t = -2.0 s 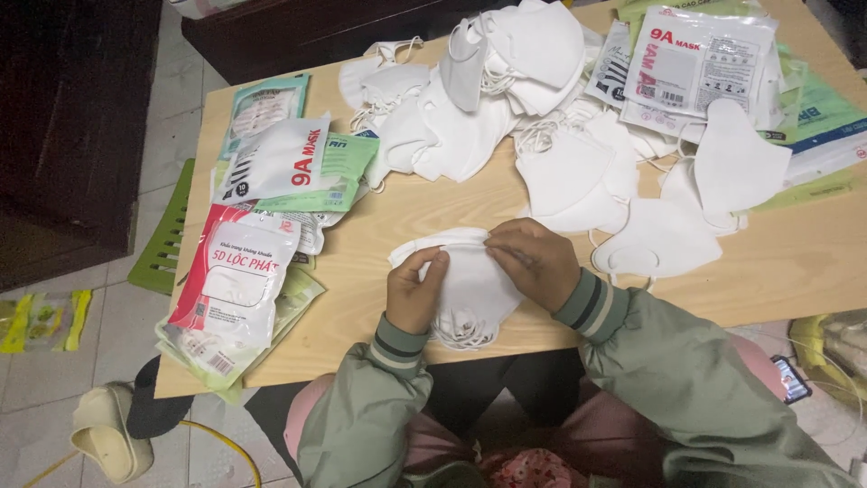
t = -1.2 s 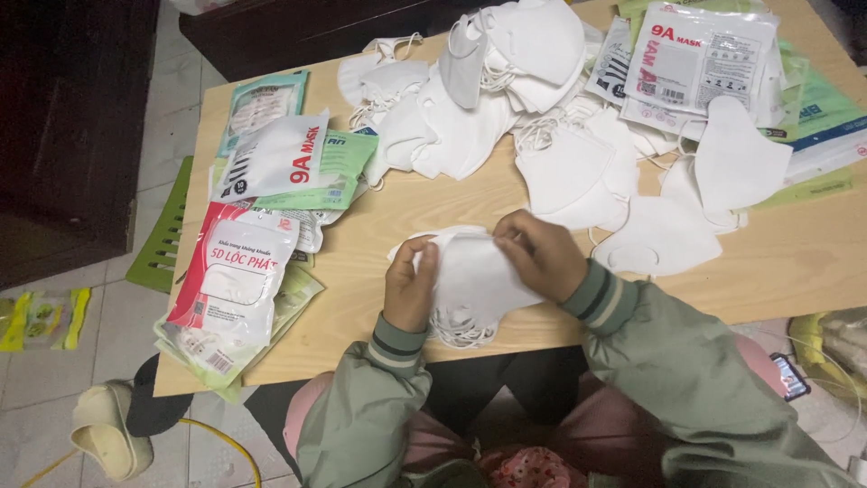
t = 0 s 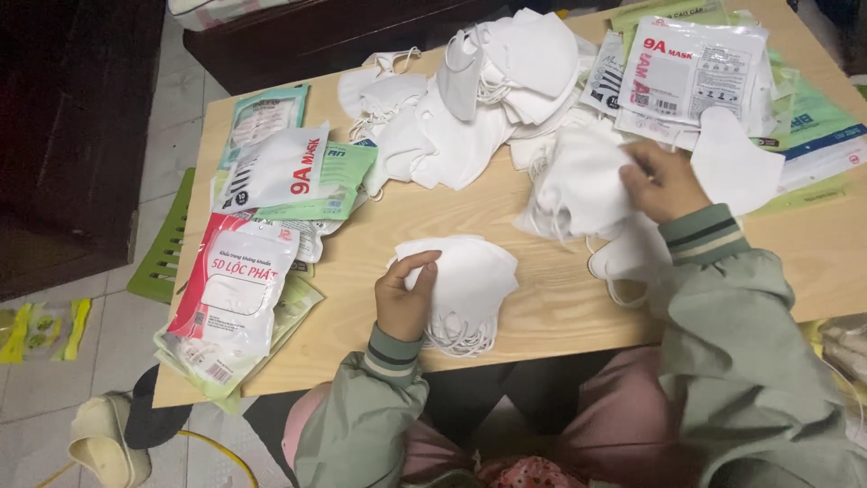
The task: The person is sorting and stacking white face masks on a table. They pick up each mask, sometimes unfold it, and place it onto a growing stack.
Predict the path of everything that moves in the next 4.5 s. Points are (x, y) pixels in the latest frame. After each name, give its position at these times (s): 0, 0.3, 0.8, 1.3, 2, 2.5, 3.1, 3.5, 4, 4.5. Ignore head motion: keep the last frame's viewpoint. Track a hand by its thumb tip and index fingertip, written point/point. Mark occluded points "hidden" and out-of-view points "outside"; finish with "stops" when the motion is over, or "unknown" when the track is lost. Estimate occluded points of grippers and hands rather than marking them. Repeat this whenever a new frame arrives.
stack of white face masks: (465, 287) (464, 287) (460, 290) (447, 319) (454, 311) (453, 308) (404, 294) (434, 262) (438, 198) (472, 186)
white face mask: hidden hidden (591, 192) (483, 277) (447, 267) (452, 266) hidden hidden hidden hidden
white face mask: hidden hidden hidden (591, 195) (589, 195) (563, 188) (324, 241) (292, 249) (361, 256) (416, 253)
left hand: (433, 267)/(439, 254) (433, 266)/(439, 253) (434, 264)/(439, 252) (431, 255)/(442, 249) (410, 251)/(415, 252) (415, 259)/(418, 242) (294, 244)/(300, 255) (269, 250)/(278, 248) (346, 248)/(305, 225) (403, 247)/(403, 231)
right hand: (627, 172)/(621, 151) (603, 190)/(613, 163) (608, 195)/(619, 165) (502, 268)/(501, 250) (611, 205)/(634, 175) (596, 180)/(604, 164) (437, 316)/(433, 269) (459, 312)/(423, 283) (475, 246)/(466, 203) (538, 179)/(560, 146)

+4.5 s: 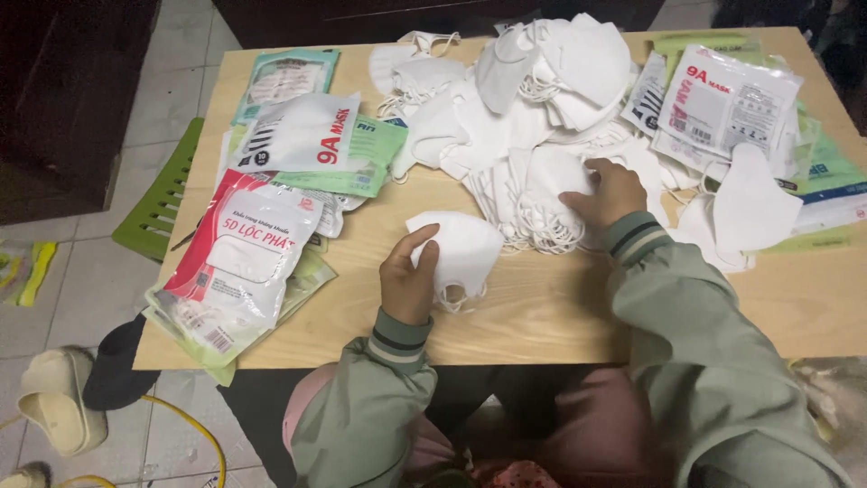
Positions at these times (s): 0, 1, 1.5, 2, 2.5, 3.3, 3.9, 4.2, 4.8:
white face mask: (458, 252) (477, 260) (472, 256) hidden hidden hidden hidden hidden hidden
white face mask: (561, 184) (555, 190) (554, 183) (477, 259) (472, 258) hidden hidden hidden hidden
white face mask: hidden hidden hidden (555, 178) (549, 180) (472, 257) (473, 256) hidden hidden
white face mask: hidden hidden hidden hidden hidden (549, 189) (531, 196) (471, 262) (469, 260)
right hand: (566, 196)/(590, 166) (570, 212)/(571, 186) (572, 200)/(570, 185) (521, 222)/(520, 214) (567, 201)/(562, 193) (552, 219)/(551, 200) (553, 213)/(553, 207) (489, 293)/(485, 280) (553, 226)/(550, 216)

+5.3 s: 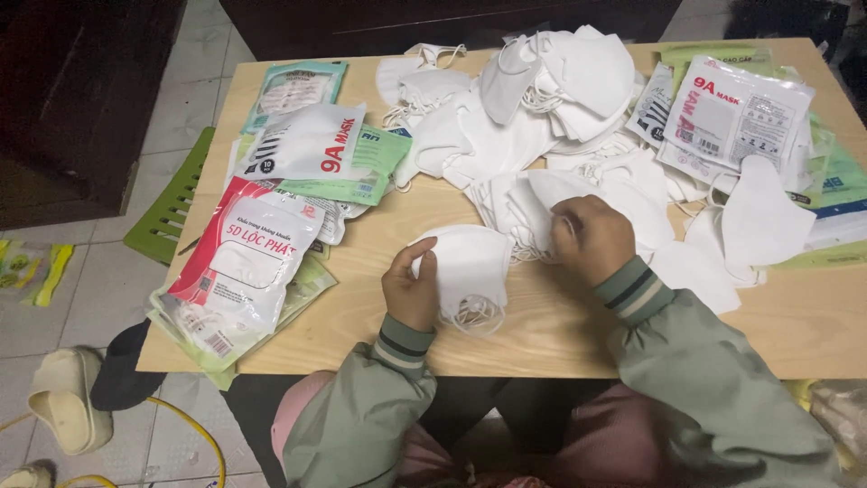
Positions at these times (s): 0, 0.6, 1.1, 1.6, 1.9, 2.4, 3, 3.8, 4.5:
white face mask: (561, 198) (470, 270) (468, 270) hidden hidden hidden hidden hidden hidden
white face mask: hidden (553, 205) (545, 200) (467, 270) (469, 277) (465, 278) hidden hidden hidden
white face mask: hidden hidden hidden (547, 202) (547, 202) (543, 198) (471, 262) (466, 274) hidden
white face mask: hidden hidden hidden hidden hidden hidden (536, 200) (537, 194) (473, 268)
left hand: (429, 253)/(433, 240) (437, 255)/(434, 234) (434, 255)/(441, 243) (443, 251)/(447, 245) (442, 253)/(448, 246) (439, 253)/(448, 245) (427, 244)/(441, 244) (430, 259)/(442, 244) (445, 252)/(456, 252)
right hand: (561, 220)/(558, 210) (507, 262)/(505, 254) (542, 229)/(545, 224) (481, 306)/(475, 298) (549, 229)/(548, 207) (565, 226)/(557, 200) (510, 278)/(501, 248) (557, 222)/(550, 212) (508, 266)/(499, 257)

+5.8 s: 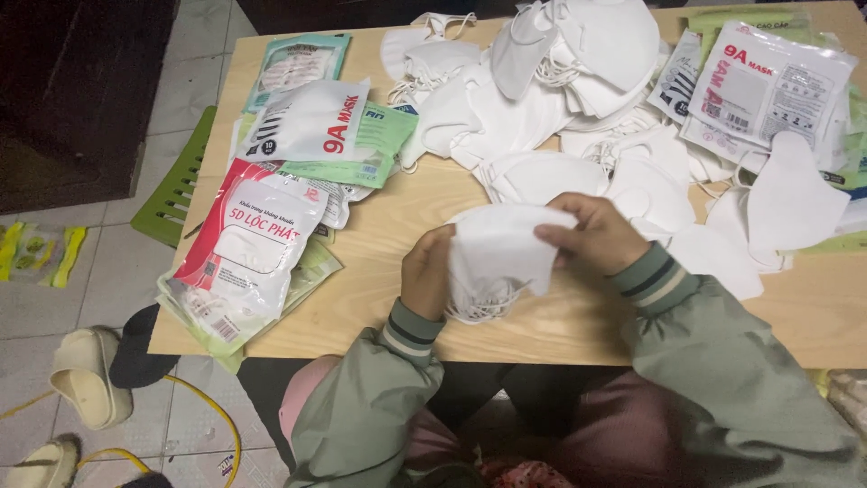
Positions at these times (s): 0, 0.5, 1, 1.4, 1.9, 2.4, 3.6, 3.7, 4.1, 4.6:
white face mask: (504, 247) (478, 262) (477, 264) hidden hidden hidden hidden hidden hidden hidden
white face mask: (549, 180) (553, 188) (558, 176) (471, 250) (469, 246) hidden hidden hidden hidden hidden
white face mask: hidden hidden hidden (560, 190) (557, 182) (479, 246) hidden hidden hidden hidden
white face mask: hidden hidden hidden hidden hidden (546, 185) (487, 233) (471, 250) (472, 259) (471, 265)
left hand: (441, 237)/(454, 230) (447, 240)/(449, 236) (444, 237)/(442, 236) (454, 230)/(450, 224) (444, 241)/(416, 202) (453, 234)/(454, 229) (446, 229)/(454, 232) (455, 235)/(457, 239) (432, 236)/(441, 236) (436, 242)/(446, 246)
right hand: (543, 230)/(542, 223) (557, 227)/(558, 199) (576, 196)/(568, 187) (502, 268)/(493, 255) (558, 223)/(553, 206) (503, 267)/(496, 252) (518, 243)/(525, 231) (496, 272)/(494, 262) (525, 223)/(532, 196) (526, 214)/(530, 199)

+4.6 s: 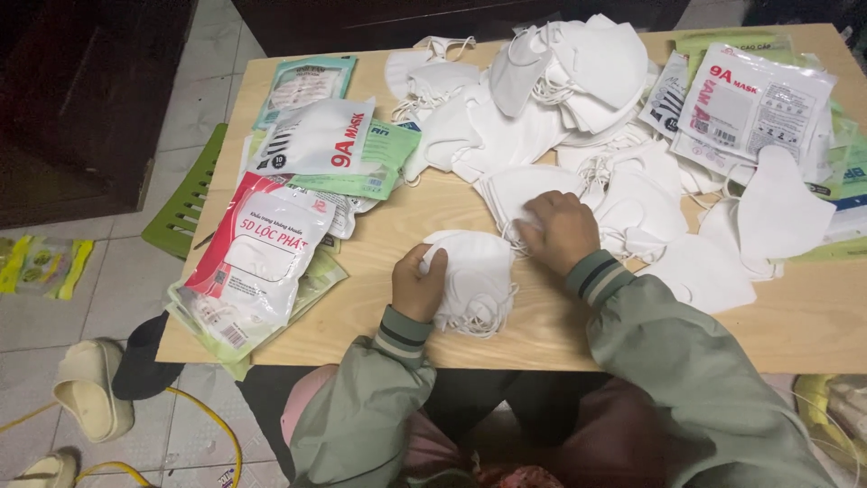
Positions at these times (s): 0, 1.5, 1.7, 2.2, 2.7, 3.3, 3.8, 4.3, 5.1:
white face mask: hidden (535, 190) (535, 188) (468, 270) (462, 259) (471, 263) hidden hidden hidden
white face mask: hidden hidden hidden (533, 198) (533, 198) (538, 192) (472, 269) (480, 272) hidden
white face mask: hidden hidden hidden hidden hidden hidden (538, 198) (538, 194) (477, 273)
left hand: (437, 247)/(447, 252) (438, 246)/(432, 217) (434, 252)/(442, 237) (411, 228)/(447, 240) (445, 250)/(423, 218) (439, 252)/(440, 236) (441, 249)/(444, 244) (443, 258)/(451, 247) (443, 249)/(443, 245)
right hand: (524, 221)/(528, 207) (537, 219)/(533, 208) (544, 207)/(541, 203) (505, 258)/(489, 253) (505, 300)/(482, 277) (557, 207)/(549, 197) (491, 280)/(480, 259) (555, 216)/(552, 210) (528, 229)/(524, 216)

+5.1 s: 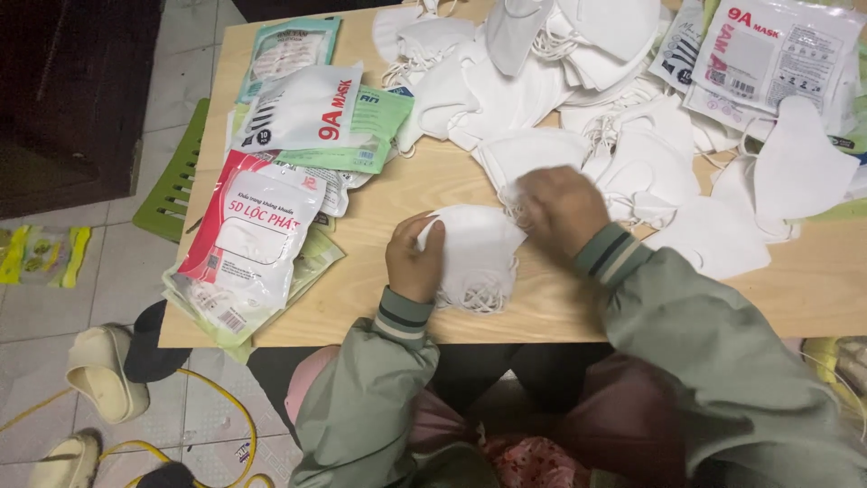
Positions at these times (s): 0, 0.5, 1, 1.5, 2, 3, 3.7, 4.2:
white face mask: (534, 155) (539, 148) (461, 244) (474, 245) hidden hidden hidden hidden
white face mask: hidden hidden (537, 163) (535, 158) (491, 210) (474, 245) hidden hidden
white face mask: hidden hidden hidden hidden (534, 154) (531, 152) (472, 243) (476, 239)
left hand: (438, 223)/(438, 218) (424, 223)/(431, 208) (431, 225)/(407, 184) (432, 231)/(442, 210) (425, 209)/(443, 210) (424, 225)/(433, 215) (435, 225)/(440, 217) (433, 224)/(439, 212)
right hand: (528, 196)/(523, 182) (558, 166)/(554, 158) (489, 258)/(484, 248) (550, 187)/(545, 173) (525, 203)/(523, 202) (560, 169)/(554, 161) (505, 226)/(498, 222) (540, 189)/(537, 181)

